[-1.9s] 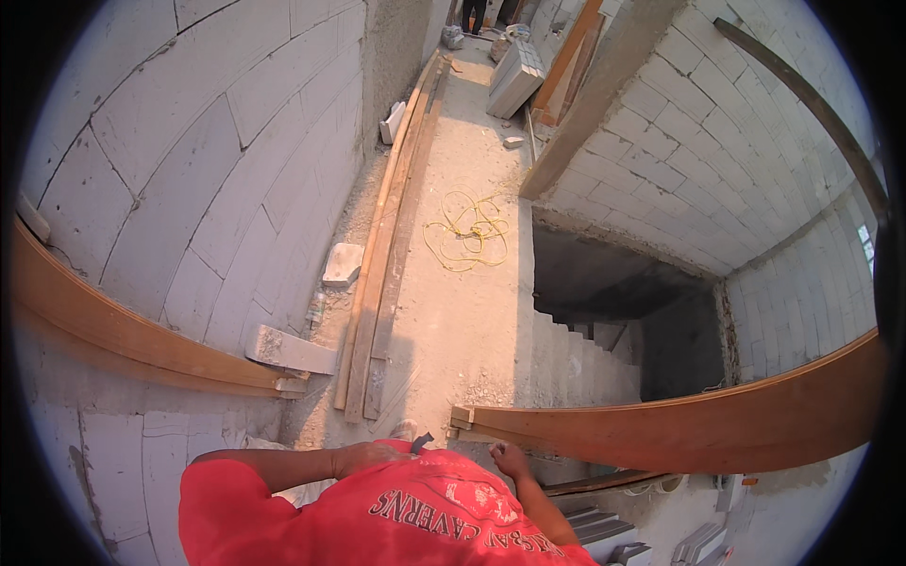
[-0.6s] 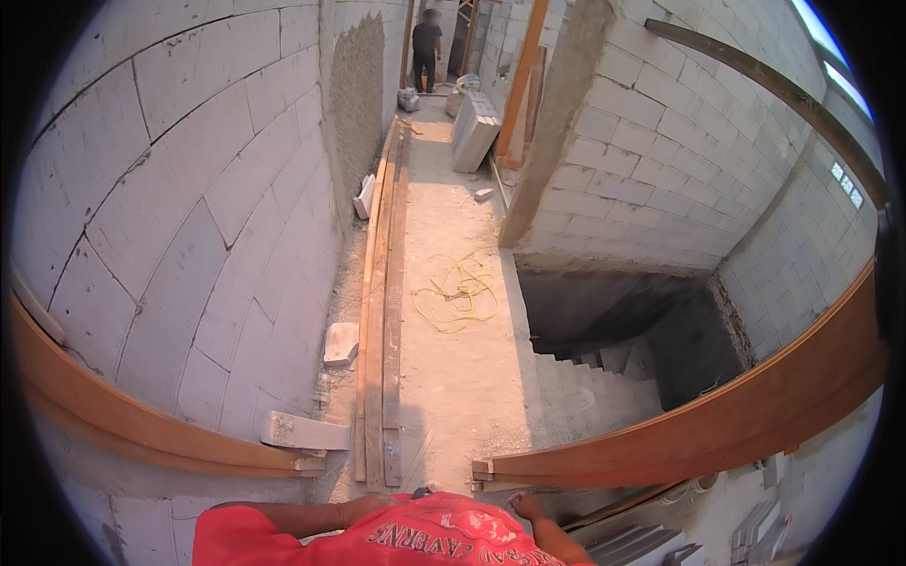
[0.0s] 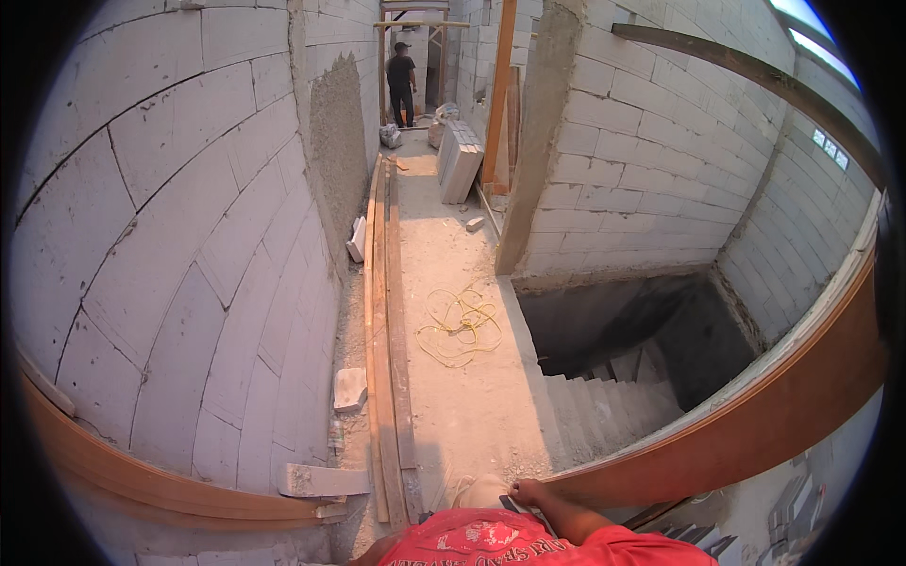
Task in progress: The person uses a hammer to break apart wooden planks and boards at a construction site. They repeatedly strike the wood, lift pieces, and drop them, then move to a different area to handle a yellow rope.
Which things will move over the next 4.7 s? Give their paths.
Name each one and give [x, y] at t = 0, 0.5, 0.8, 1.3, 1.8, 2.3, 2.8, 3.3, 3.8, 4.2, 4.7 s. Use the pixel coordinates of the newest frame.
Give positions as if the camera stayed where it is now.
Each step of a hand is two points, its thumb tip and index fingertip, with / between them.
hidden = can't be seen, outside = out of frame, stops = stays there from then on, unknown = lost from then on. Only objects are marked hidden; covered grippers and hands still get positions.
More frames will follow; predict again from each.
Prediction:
yellow knotted rope: [462, 327] [462, 327] [462, 327] [462, 327] [462, 327] [461, 327] [503, 309] [567, 265] [588, 241] [577, 215] [574, 230]
left hand: [412, 541]/[420, 522] [436, 443]/[438, 432] [407, 446]/[411, 425] [471, 336]/[465, 341] [466, 326]/[459, 327] [467, 349]/[464, 349] [479, 290]/[474, 292] [553, 223]/[550, 229] [580, 198]/[579, 198] [512, 167]/[505, 166] [527, 197]/[520, 208]
right hand: [506, 492]/[510, 491] [449, 435]/[452, 434] [480, 389]/[483, 390] [545, 411]/[547, 419] [530, 394]/[553, 399] [555, 398]/[575, 400] [561, 393]/[569, 402] [606, 356]/[604, 361] [597, 276]/[598, 283] [661, 255]/[660, 270] [653, 251]/[645, 271]

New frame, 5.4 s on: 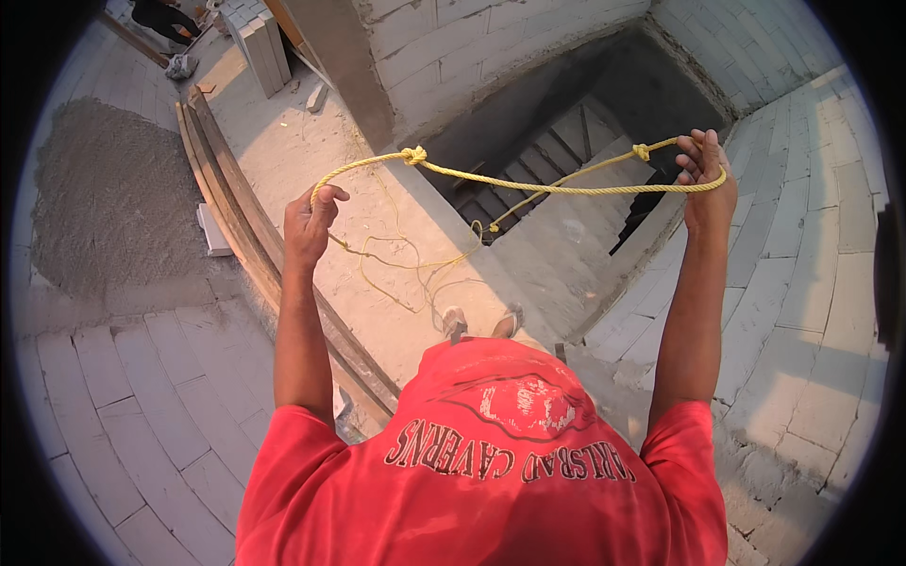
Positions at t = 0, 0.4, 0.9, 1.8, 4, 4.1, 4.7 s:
yellow knotted rope: [467, 191] [446, 191] [540, 273] [568, 231] [536, 281] [487, 276] [290, 199]
left hand: [326, 187]/[342, 199] [244, 162]/[287, 151] [505, 246]/[500, 264] [485, 234]/[483, 252] [467, 285]/[468, 280] [420, 276]/[424, 272] [278, 194]/[276, 190]
right hand: [713, 131]/[692, 134] [673, 168]/[660, 173] [606, 246]/[603, 243] [649, 225]/[640, 220] unknown

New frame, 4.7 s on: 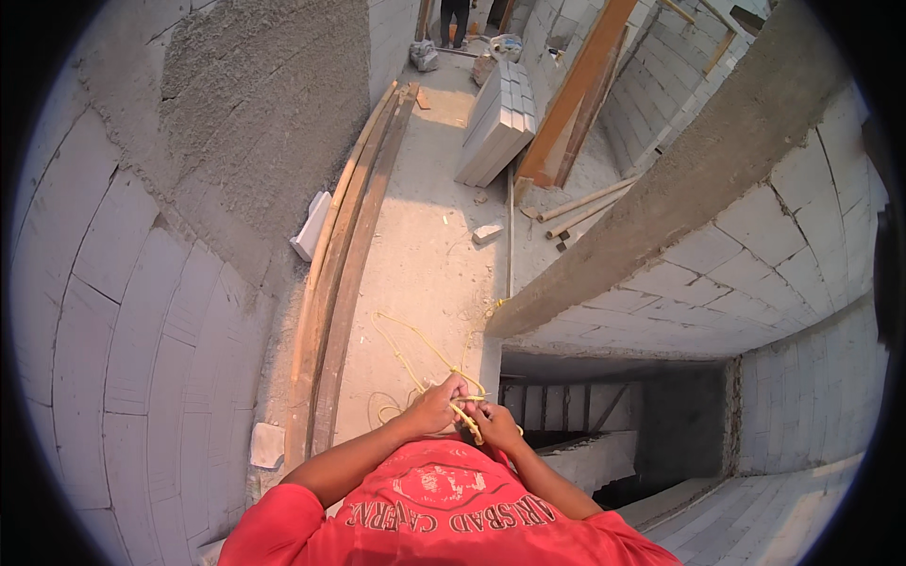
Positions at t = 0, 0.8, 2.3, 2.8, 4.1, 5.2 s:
yellow knotted rope: [462, 408] [481, 293] [472, 317] [477, 376] [557, 519] [543, 533]
left hand: [462, 403]/[465, 400] [462, 263]/[471, 266] [394, 268]/[383, 267] [480, 351]/[460, 349] [575, 520]/[551, 524] outside
right hand: [471, 413]/[469, 411] [546, 319]/[533, 324] [614, 443]/[612, 440] [426, 483]/[432, 484] outside outside/[576, 565]

